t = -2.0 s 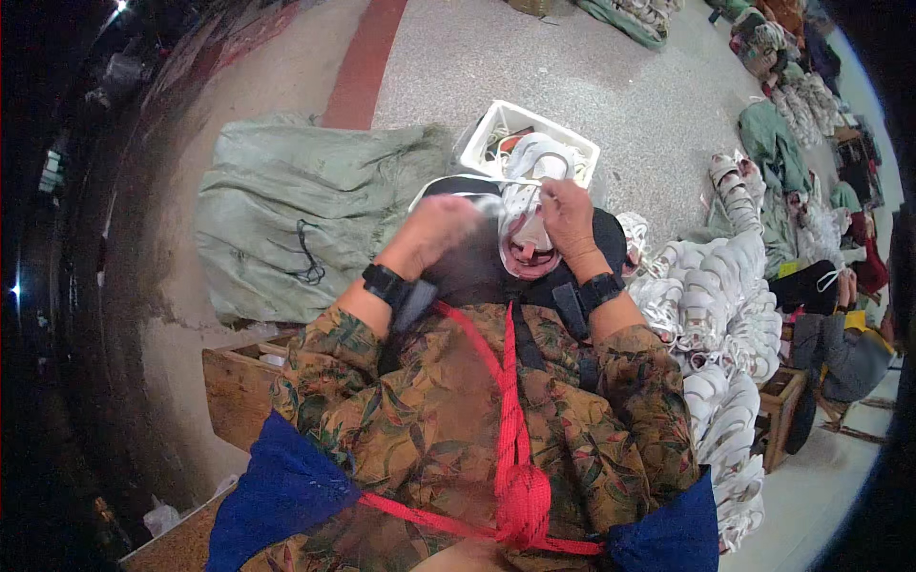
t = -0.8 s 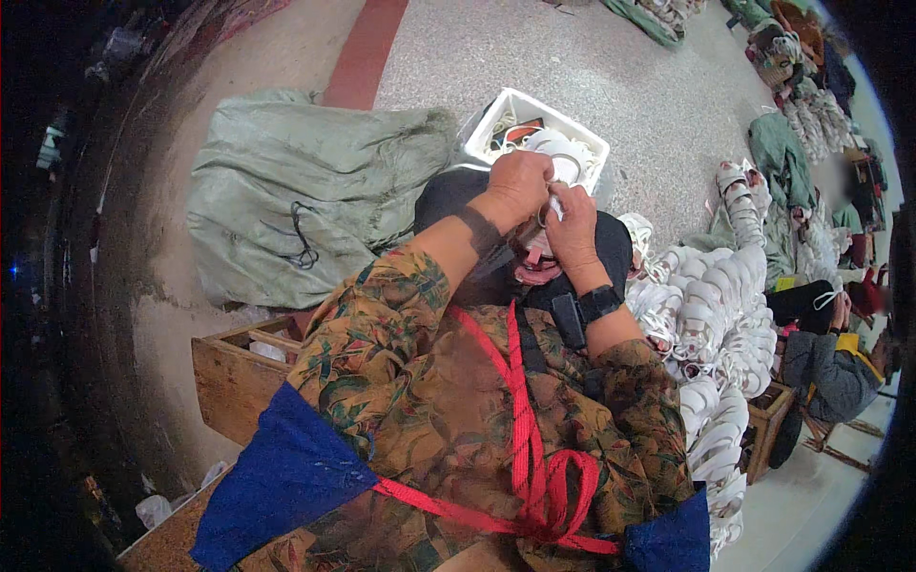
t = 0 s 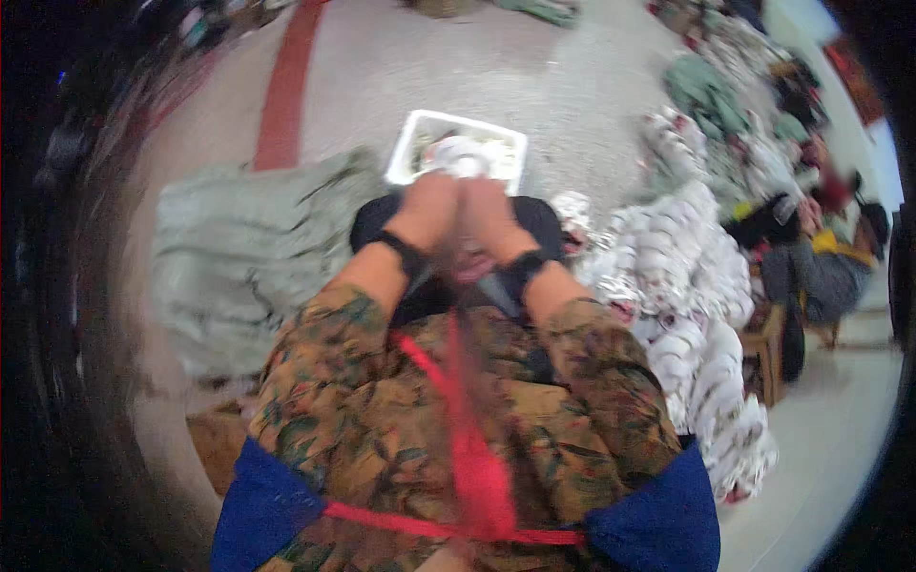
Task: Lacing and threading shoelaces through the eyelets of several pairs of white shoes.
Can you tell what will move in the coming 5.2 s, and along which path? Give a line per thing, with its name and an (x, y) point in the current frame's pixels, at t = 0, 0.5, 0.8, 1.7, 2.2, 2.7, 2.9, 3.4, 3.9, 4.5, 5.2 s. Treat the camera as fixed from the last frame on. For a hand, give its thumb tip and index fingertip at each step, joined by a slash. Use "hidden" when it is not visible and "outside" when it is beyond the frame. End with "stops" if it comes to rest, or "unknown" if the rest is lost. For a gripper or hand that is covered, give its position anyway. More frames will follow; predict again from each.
white and pink sneaker: (462, 203) (452, 202) (443, 209) (455, 213) (454, 216) (455, 211) (454, 212) (457, 212) (462, 211) (466, 205) (458, 216)
white shoelace: hidden hidden hidden (462, 201) (459, 191) (455, 201) (453, 202) (552, 250) (577, 221) (577, 218) (580, 201)
left hand: (451, 197)/(446, 200) (425, 206)/(432, 206) (418, 206)/(418, 207) (448, 231)/(445, 225) (456, 196)/(459, 193) (447, 212)/(452, 207) (445, 211)/(448, 214) (459, 252)/(463, 226) (448, 188)/(437, 191) (453, 182)/(449, 189) (469, 198)/(471, 179)
right hand: (462, 199)/(463, 200) (441, 207)/(444, 204) (422, 219)/(425, 218) (508, 186)/(504, 179) (463, 197)/(455, 196) (460, 221)/(454, 226) (458, 218)/(455, 226) unknown

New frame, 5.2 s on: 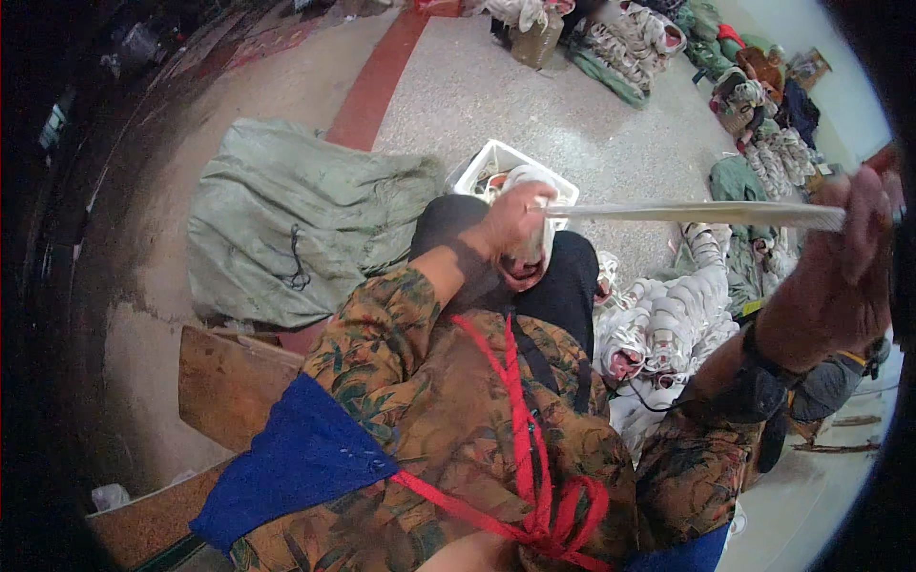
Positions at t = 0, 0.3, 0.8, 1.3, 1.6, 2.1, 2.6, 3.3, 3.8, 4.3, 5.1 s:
white shoelace: (644, 213) (504, 232) (524, 253) (518, 229) (516, 234) (515, 251) (502, 246) (503, 255) (504, 253) (504, 255) (529, 227)
left hand: (541, 213)/(546, 199) (541, 255)/(539, 258) (531, 266)/(526, 266) (544, 257)/(530, 259) (545, 262)/(531, 264) (559, 261)/(538, 282) (553, 289)/(538, 281) (552, 290)/(536, 281) (565, 287)/(547, 277) (561, 283)/(547, 275) (347, 263)/(345, 273)

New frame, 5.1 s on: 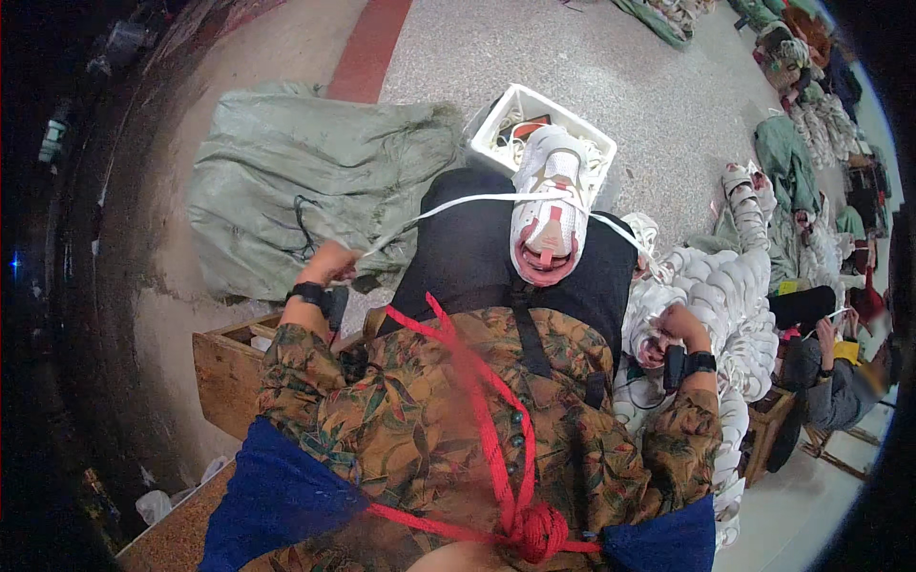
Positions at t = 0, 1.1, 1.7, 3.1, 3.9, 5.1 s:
white shoelace: (551, 196) (541, 187) (530, 187) (548, 190) (549, 191) (542, 182)
left hand: (346, 249)/(345, 260) (282, 254)/(281, 260) (403, 189)/(399, 204) (528, 180)/(527, 180) (532, 215)/(531, 211) (519, 179)/(517, 179)
right hand: (653, 299)/(658, 300) (735, 312)/(733, 312) (626, 240)/(630, 250) (580, 192)/(582, 199) (571, 187)/(576, 189) (563, 190)/(574, 198)

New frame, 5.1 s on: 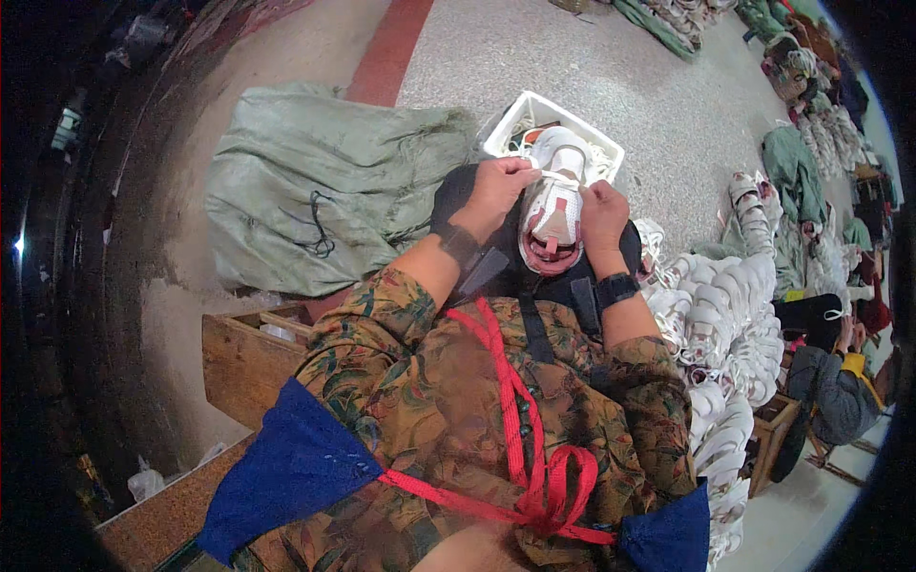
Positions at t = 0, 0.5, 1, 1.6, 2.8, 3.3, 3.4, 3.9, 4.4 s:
white shoelace: (560, 179) (560, 181) (558, 180) (554, 180) (585, 188) (581, 202) (576, 208) (557, 194) (559, 189)
left hand: (538, 174)/(536, 174) (541, 172)/(542, 172) (539, 179)/(538, 174) (544, 184)/(539, 181) (552, 189)/(547, 186) (562, 201)/(559, 199) (559, 198)/(557, 196) (360, 214)/(360, 213) (518, 192)/(515, 193)
right hand: (580, 189)/(590, 198) (584, 206)/(591, 206) (575, 205)/(577, 200) (565, 197)/(556, 187) (655, 200)/(653, 203) (612, 200)/(608, 209) (624, 209)/(623, 215) (687, 281)/(689, 286) (600, 213)/(599, 201)

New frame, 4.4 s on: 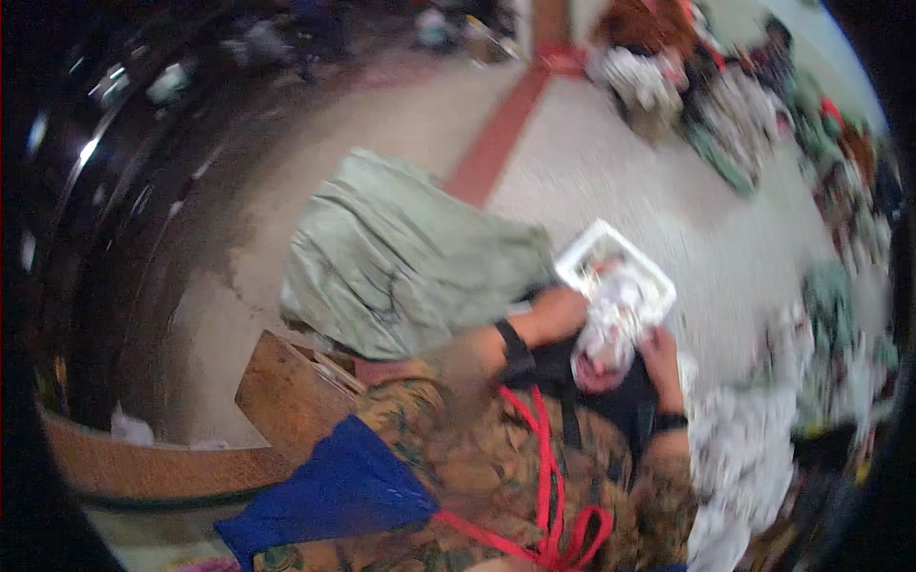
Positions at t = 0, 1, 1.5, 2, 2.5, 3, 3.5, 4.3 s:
left hand: (579, 315)/(576, 315) (599, 307)/(599, 301) (604, 307)/(606, 311) (605, 303)/(600, 309) (601, 309)/(589, 302) (528, 293)/(534, 290) (595, 329)/(591, 326) (409, 298)/(407, 301)
right hand: (642, 343)/(644, 332) (642, 322)/(644, 320) (644, 316)/(639, 320) (639, 326)/(634, 329) (640, 339)/(640, 345) (682, 368)/(686, 360) (633, 345)/(632, 333) (726, 428)/(724, 428)

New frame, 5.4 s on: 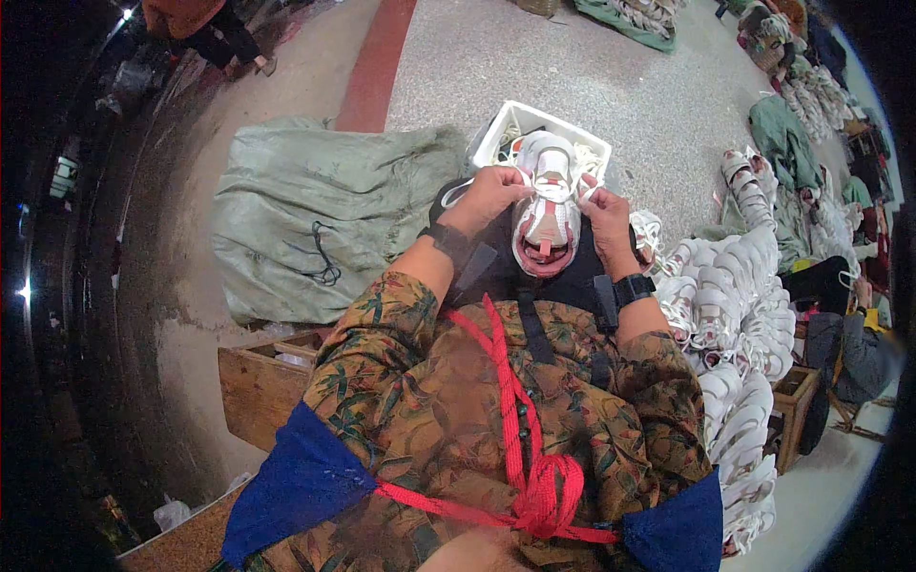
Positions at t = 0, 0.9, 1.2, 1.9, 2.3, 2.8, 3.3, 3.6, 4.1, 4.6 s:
white shoelace: (551, 190) (544, 186) (538, 188) (543, 185) (539, 187) (532, 184) (554, 197) (554, 194) (490, 186) (529, 194)
left hand: (530, 192)/(531, 190) (529, 192)/(526, 199) (526, 195)/(521, 200) (535, 212)/(527, 206) (523, 202)/(520, 205) (522, 201)/(520, 202) (533, 204)/(532, 194) (549, 201)/(553, 185) (558, 206)/(553, 207) (538, 222)/(537, 227)
right hand: (579, 201)/(585, 209) (572, 203)/(585, 210) (568, 205)/(575, 204) (568, 198)/(580, 200) (565, 212)/(573, 207) (549, 211)/(548, 208) (608, 226)/(607, 224) (571, 212)/(576, 202) (576, 213)/(577, 213) (559, 227)/(551, 214)

